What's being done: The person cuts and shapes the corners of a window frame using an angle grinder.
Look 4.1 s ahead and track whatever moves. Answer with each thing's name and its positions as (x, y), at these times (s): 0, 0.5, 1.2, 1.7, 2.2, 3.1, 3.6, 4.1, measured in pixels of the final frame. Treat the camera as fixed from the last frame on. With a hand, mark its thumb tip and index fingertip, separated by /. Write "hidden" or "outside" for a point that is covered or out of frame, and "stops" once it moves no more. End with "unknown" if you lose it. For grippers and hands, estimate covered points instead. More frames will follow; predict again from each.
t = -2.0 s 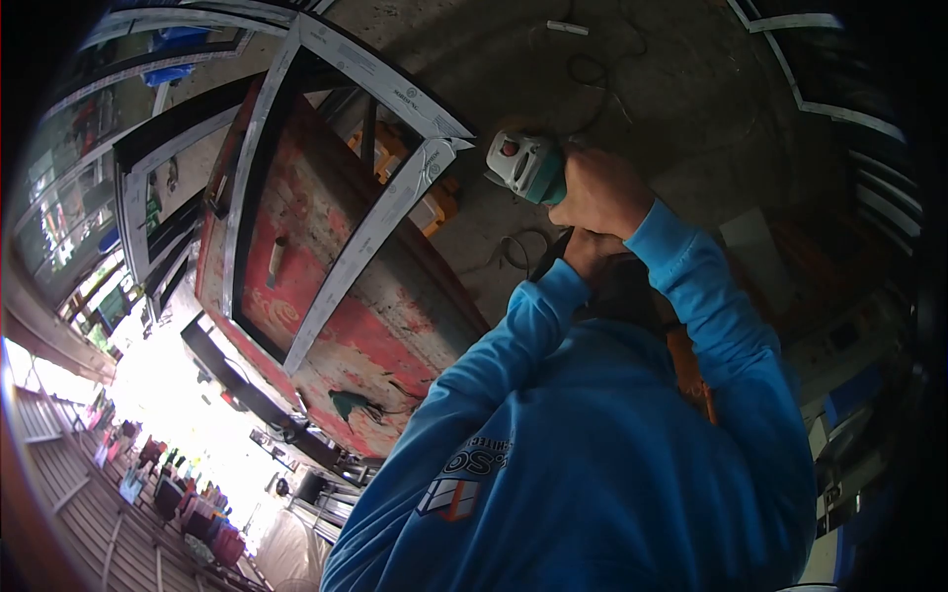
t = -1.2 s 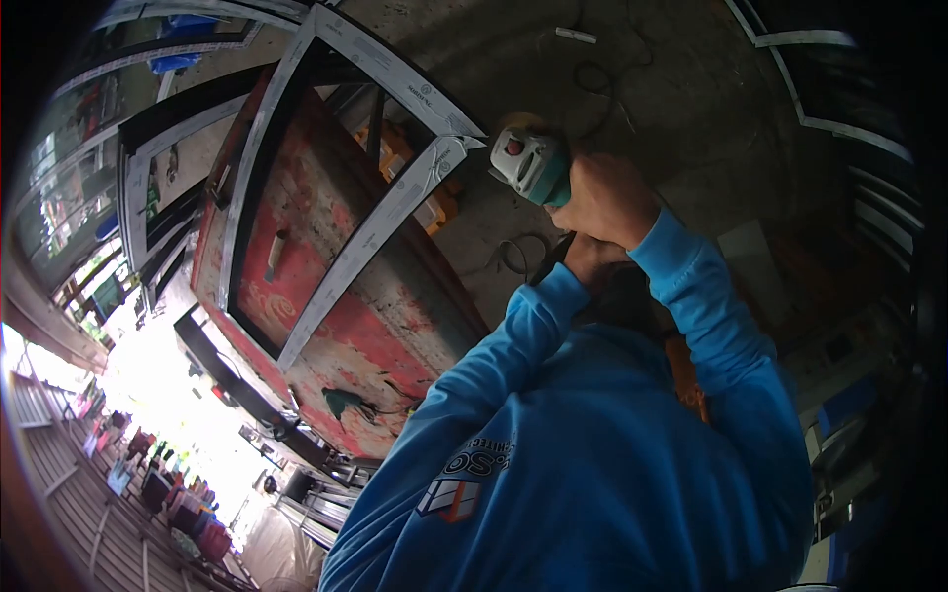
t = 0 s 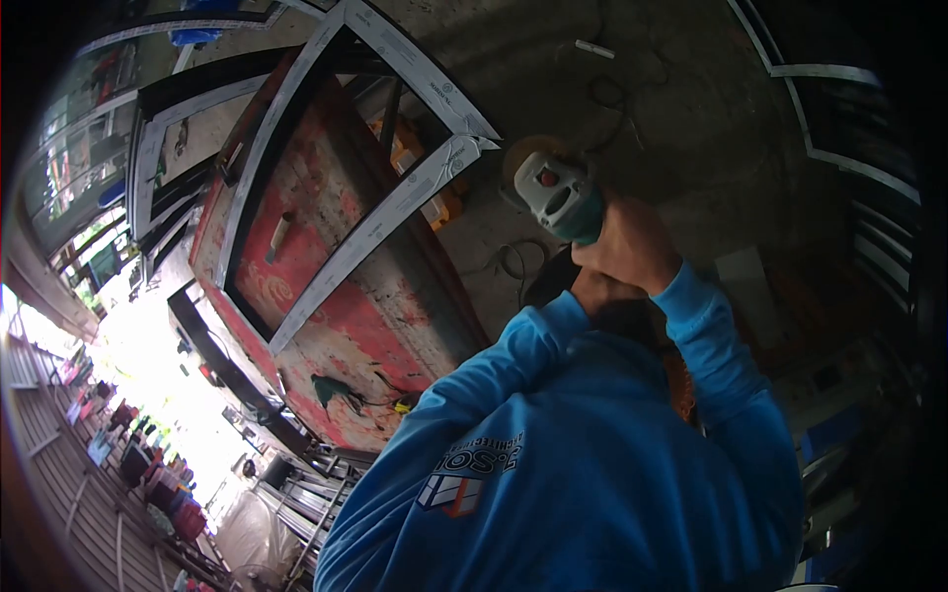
green and silver angle grinder: (575, 213) (462, 270) (679, 244) (664, 280) (558, 278) (546, 225) (562, 195) (554, 191)
rectangular window frame with white protective film: (341, 170) (341, 170) (308, 206) (318, 245) (319, 299) (319, 338) (340, 279) (350, 275)
left hand: (640, 297)/(641, 256) (559, 299)/(545, 269) (463, 134)/(415, 138) (501, 236)/(453, 212) (480, 344)/(452, 317) (613, 311)/(590, 251) (434, 244)/(447, 245) (434, 233)/(460, 251)
right hand: (581, 243)/(587, 207) (459, 336)/(442, 251) (642, 281)/(667, 201) (636, 287)/(658, 226) (536, 300)/(545, 230) (514, 273)/(518, 231) (563, 221)/(559, 197) (554, 214)/(547, 195)

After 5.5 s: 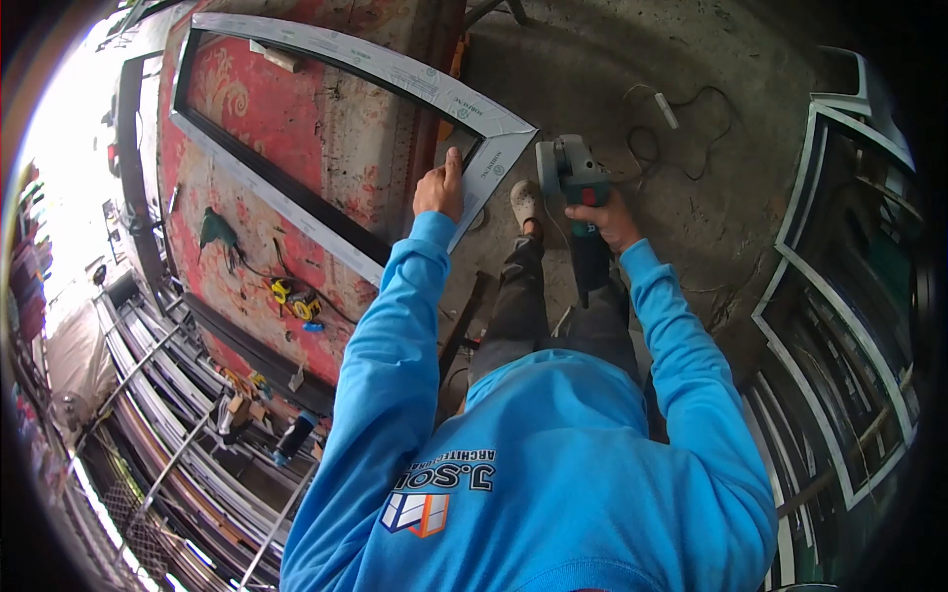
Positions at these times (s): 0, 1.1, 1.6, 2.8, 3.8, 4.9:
green and silver angle grinder: (582, 197) (585, 192) (592, 201) (588, 196) (589, 196) (702, 263)
left hand: (453, 147)/(455, 175) (452, 148)/(455, 172) (453, 148)/(456, 172) (454, 150)/(459, 174) (454, 149)/(457, 176) (545, 132)/(535, 121)
right hand: (571, 212)/(570, 193) (575, 207)/(578, 193) (581, 221)/(581, 201) (575, 215)/(576, 200) (575, 217)/(575, 195) (693, 271)/(691, 258)

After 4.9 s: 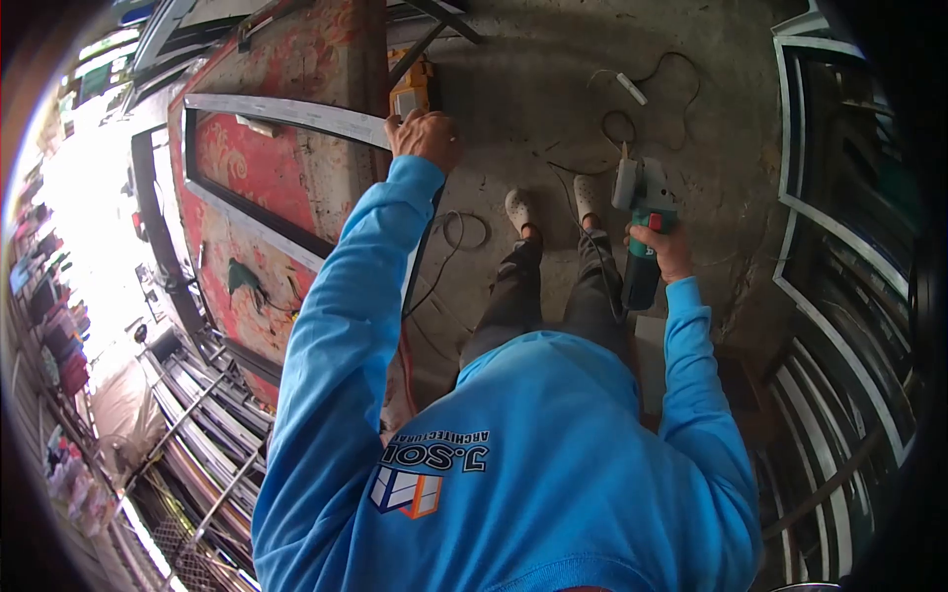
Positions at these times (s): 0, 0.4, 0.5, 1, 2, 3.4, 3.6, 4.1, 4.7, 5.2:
green and silver angle grinder: (649, 219) (665, 219) (665, 218) (657, 213) (654, 205) (649, 206) (648, 207) (572, 174) (517, 147) (514, 145)
left hand: (458, 140)/(450, 133) (433, 109)/(427, 103) (453, 135)/(444, 124) (455, 142)/(454, 138) (467, 136)/(455, 136) (461, 131)/(446, 128) (432, 85)/(429, 94) (546, 261)/(541, 242) (601, 229)/(599, 194) (601, 224)/(599, 187)
right hand: (637, 229)/(638, 218) (652, 228)/(653, 219) (653, 226)/(653, 219) (645, 223)/(643, 212) (641, 214)/(640, 204) (635, 217)/(636, 206) (633, 216)/(634, 207) (571, 196)/(596, 159) (530, 165)/(536, 129) (532, 162)/(532, 128)

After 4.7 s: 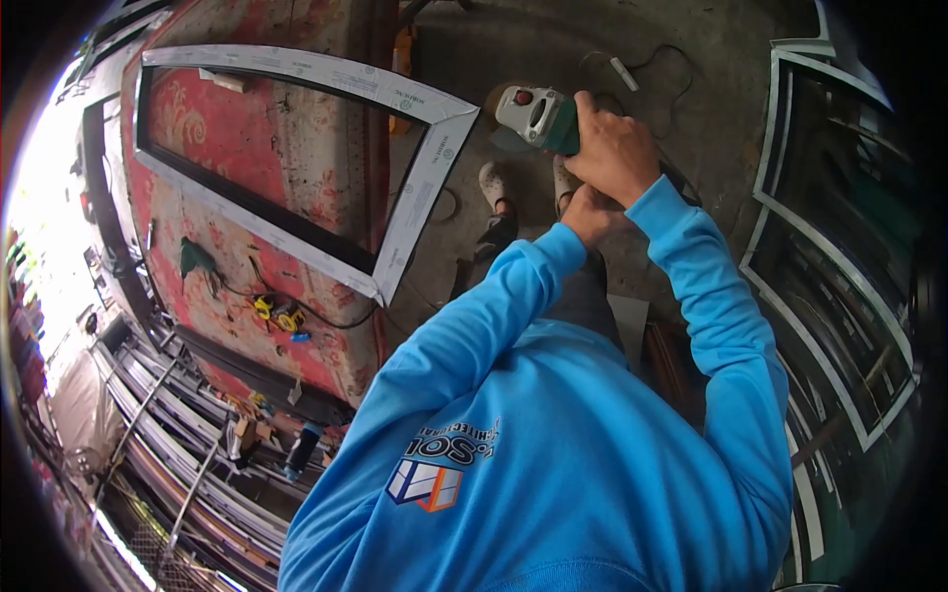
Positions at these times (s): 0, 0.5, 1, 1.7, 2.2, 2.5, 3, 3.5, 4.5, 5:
green and silver angle grinder: (557, 126) (554, 126) (557, 126) (552, 125) (554, 122) (546, 126) (550, 125) (551, 125) (664, 256) (479, 298)
left hand: (636, 224)/(632, 187) (637, 220)/(636, 181) (638, 221)/(636, 179) (639, 214)/(628, 172) (641, 215)/(639, 171) (641, 215)/(638, 172) (646, 213)/(643, 172) (643, 212)/(636, 166) (706, 301)/(694, 235) (582, 307)/(536, 210)
right hand: (573, 148)/(586, 112) (575, 145)/(584, 110) (577, 142)/(585, 109) (574, 141)/(578, 104) (580, 135)/(583, 101) (573, 140)/(580, 104) (573, 138)/(583, 99) (573, 137)/(581, 100) (687, 212)/(672, 167) (503, 270)/(483, 184)

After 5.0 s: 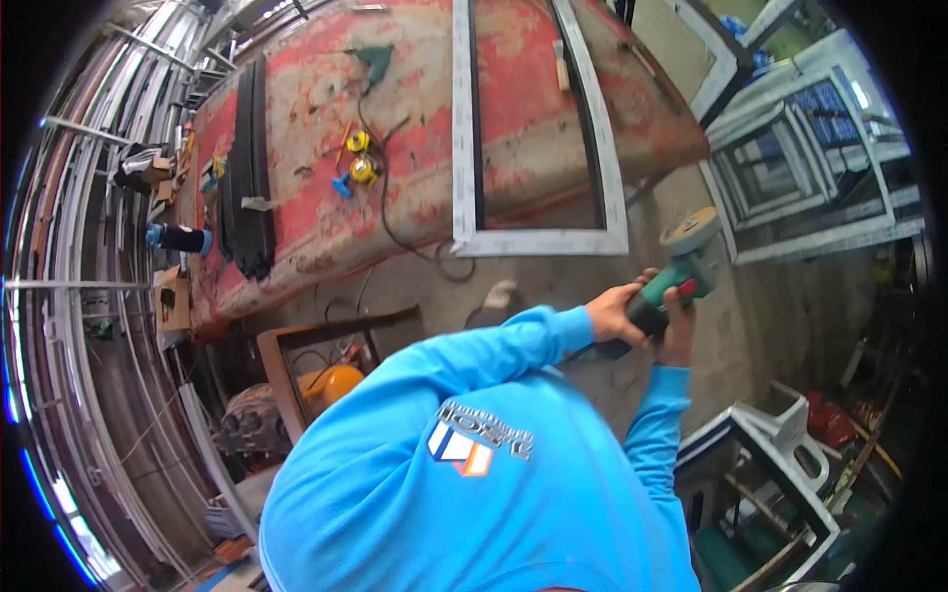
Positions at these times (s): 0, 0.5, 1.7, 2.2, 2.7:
green and silver angle grinder: (670, 284) (407, 167) (294, 197) (304, 191) (385, 210)
left hand: (642, 344)/(653, 299) (440, 226)/(419, 194) (309, 229)/(290, 225) (316, 239)/(293, 235) (413, 275)/(425, 282)
right hand: (676, 288)/(666, 269) (622, 316)/(621, 307) (596, 362)/(605, 367) (598, 413)/(605, 419) (655, 403)/(658, 408)

